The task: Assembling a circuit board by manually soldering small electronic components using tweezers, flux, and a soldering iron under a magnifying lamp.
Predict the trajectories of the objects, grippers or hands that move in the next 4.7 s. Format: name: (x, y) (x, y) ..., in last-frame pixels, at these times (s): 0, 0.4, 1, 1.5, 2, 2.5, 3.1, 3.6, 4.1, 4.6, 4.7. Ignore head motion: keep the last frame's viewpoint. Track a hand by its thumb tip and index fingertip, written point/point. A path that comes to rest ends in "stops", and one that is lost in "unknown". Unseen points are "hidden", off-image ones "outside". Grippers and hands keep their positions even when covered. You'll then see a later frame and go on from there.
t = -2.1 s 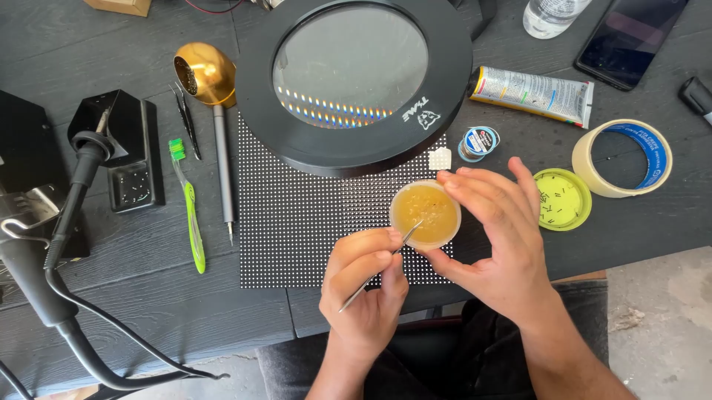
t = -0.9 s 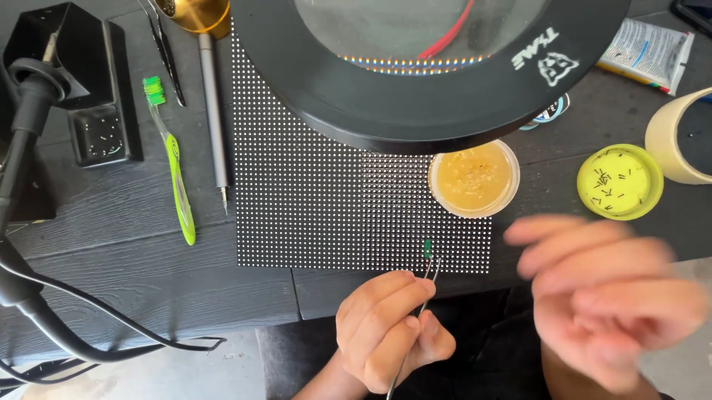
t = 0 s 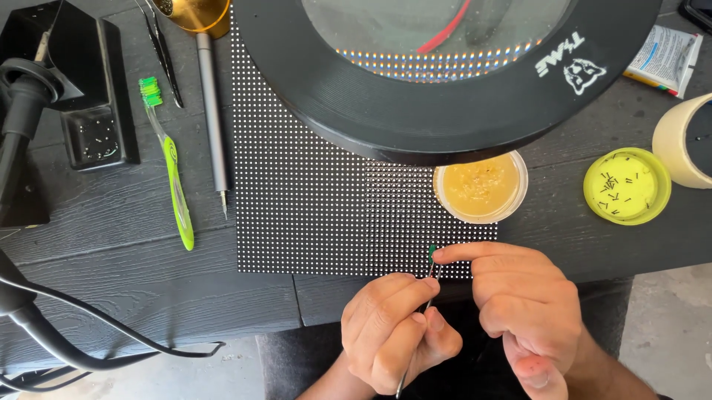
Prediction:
round tub of amber flux: (481, 184) (481, 184) (481, 184) (486, 194) (472, 219) (474, 219) (471, 219) (469, 219) (473, 198) (475, 183) (475, 183)
silver curved tweezers: (417, 328) (416, 329) (406, 338) (398, 321) (438, 315) (436, 314) (431, 312) (430, 314) (407, 349) (422, 337) (424, 333)
left hand: (432, 314)/(417, 323) (429, 318)/(417, 326) (421, 327)/(405, 334) (407, 319)/(402, 315) (450, 308)/(447, 306) (445, 302)/(448, 307) (440, 299)/(439, 305) (442, 305)/(440, 307) (420, 350)/(402, 348) (429, 324)/(420, 334) (432, 320)/(423, 330)
right hand: (542, 365)/(500, 339) (520, 364)/(493, 341) (641, 394)/(535, 317) (455, 224)/(538, 158) (460, 241)/(529, 209) (457, 238)/(529, 215) (453, 239)/(523, 213) (452, 241)/(518, 210) (450, 237)/(515, 163) (628, 336)/(594, 288) (642, 376)/(539, 328)

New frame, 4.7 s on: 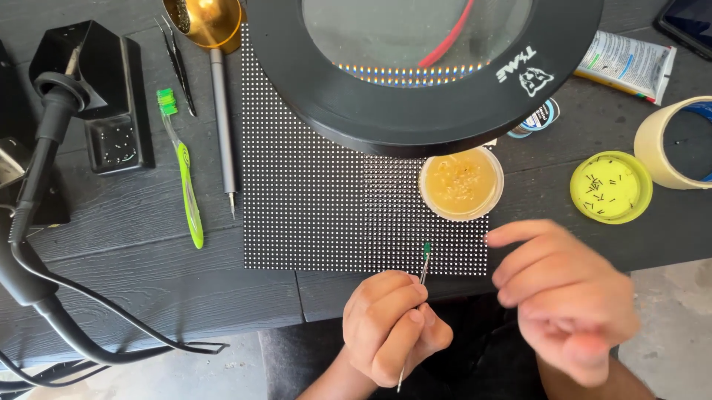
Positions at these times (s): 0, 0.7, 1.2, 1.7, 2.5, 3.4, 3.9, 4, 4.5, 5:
silver curved tweezers: (415, 320) (415, 318) (412, 324) (399, 325) (414, 315) (409, 314) (409, 315) (410, 315) (413, 316) (417, 316)
left hand: (422, 308)/(414, 316) (426, 301)/(416, 304) (415, 303)/(409, 319) (408, 309)/(399, 317) (428, 297)/(418, 301) (420, 297)/(410, 300) (420, 296)/(410, 301) (420, 294)/(411, 300) (426, 298)/(416, 303) (429, 299)/(420, 303)
right hand: (603, 348)/(521, 316) (512, 369)/(485, 334) (495, 371)/(478, 331) (581, 345)/(505, 316) (570, 340)/(498, 316) (557, 345)/(493, 319) (558, 351)/(491, 321) (557, 350)/(492, 321) stops

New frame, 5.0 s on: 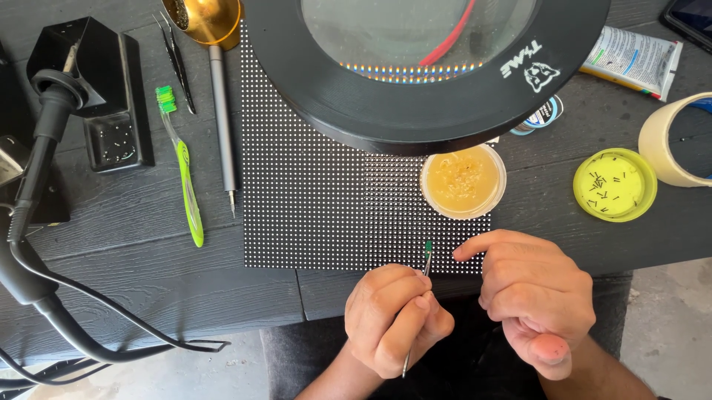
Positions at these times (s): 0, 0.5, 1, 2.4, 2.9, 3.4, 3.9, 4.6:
silver curved tweezers: (417, 316) (408, 318) (361, 278) (311, 205) stops
blue spool of solder wire: (538, 114) (538, 114) (538, 114) (438, 341) (450, 313) (545, 250) (510, 281) (535, 275)
black-handled soldering iron: (49, 129) (49, 129) (49, 129) (49, 129) (49, 129) (49, 129) (32, 266) (302, 275)
left hand: (430, 299)/(421, 303) (421, 300)/(412, 309) (384, 294)/(366, 288) outside outside outside/(2, 187) outside (242, 322)/(261, 320)
right hand: (558, 349)/(493, 319) (567, 347)/(494, 315) (689, 321)/(566, 270) outside/(411, 353) outside/(423, 377) (610, 352)/(590, 348) (500, 328)/(494, 324) (504, 300)/(491, 265)

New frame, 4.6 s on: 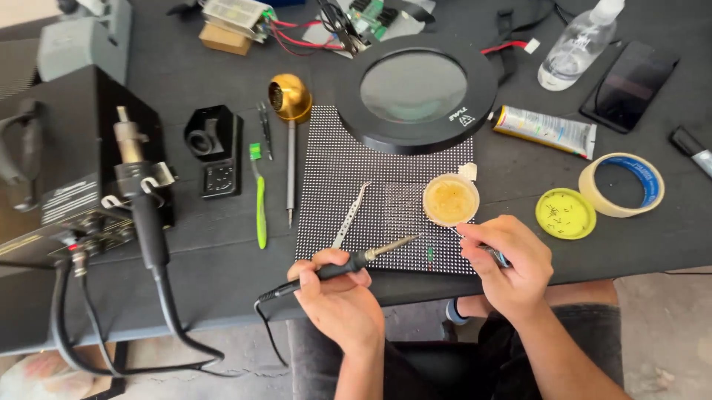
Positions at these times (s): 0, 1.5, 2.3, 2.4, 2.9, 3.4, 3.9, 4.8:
blue spool of solder wire: (501, 254) (492, 265) (493, 264) (493, 264) (495, 264) (495, 263) (493, 264) (532, 209)
black-handled soldering iron: (339, 268) (348, 278) (349, 279) (349, 278) (348, 279) (349, 279) (348, 279) (347, 272)
right hand: (471, 246)/(463, 230) (460, 257)/(459, 247) (462, 255)/(461, 246) (462, 255)/(461, 246) (463, 256)/(462, 247) (463, 255)/(465, 245) (462, 256)/(461, 247) (515, 193)/(515, 201)

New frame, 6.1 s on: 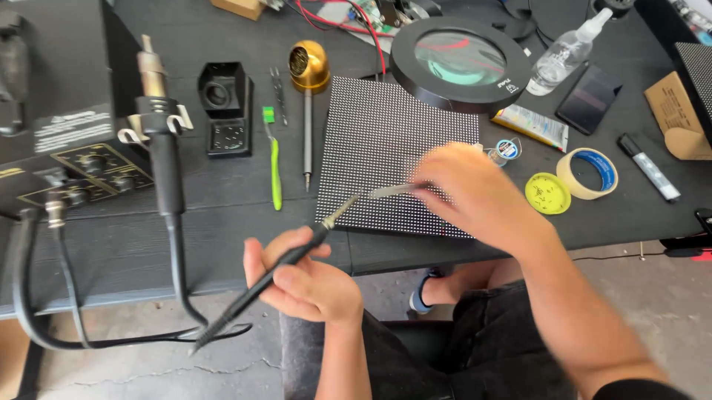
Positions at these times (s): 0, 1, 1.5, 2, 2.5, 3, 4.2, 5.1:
silver curved tweezers: (409, 188) (504, 221) stops
black-handled soldering iron: (295, 256) (433, 230) stops
left hand: (278, 275)/(249, 245) (442, 226)/(448, 229) (433, 228)/(450, 229) (436, 224)/(450, 227) (432, 225)/(451, 226) (435, 224)/(452, 228) (435, 221)/(452, 227) (433, 230)/(452, 232)
right hand: (410, 192)/(414, 193) (477, 210)/(476, 202) (472, 206)/(472, 200) stops

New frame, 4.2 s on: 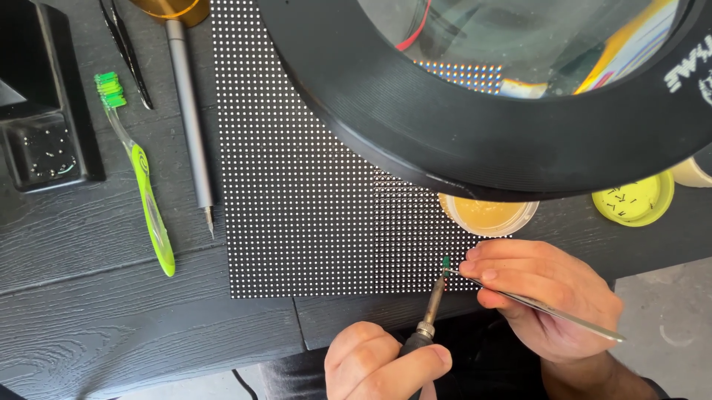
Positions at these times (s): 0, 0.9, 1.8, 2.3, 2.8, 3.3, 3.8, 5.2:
silver curved tweezers: (536, 304) (537, 305) (537, 304) (537, 306) (536, 305) (535, 305) (535, 306) outside
black-handled soldering iron: (414, 353) (413, 356) (414, 353) (410, 354) (409, 353) (409, 353) (410, 355) outside
left hand: (413, 329)/(445, 351) (410, 340)/(443, 356) (414, 332)/(445, 350) (410, 327)/(443, 353) (412, 332)/(443, 351) (411, 330)/(443, 351) (406, 334)/(441, 352) outside
right hand: (482, 294)/(483, 276) (485, 293)/(483, 277) (481, 292)/(484, 279) (481, 292)/(482, 277) (482, 293)/(483, 278) (482, 293)/(483, 278) (483, 295)/(480, 278) outside

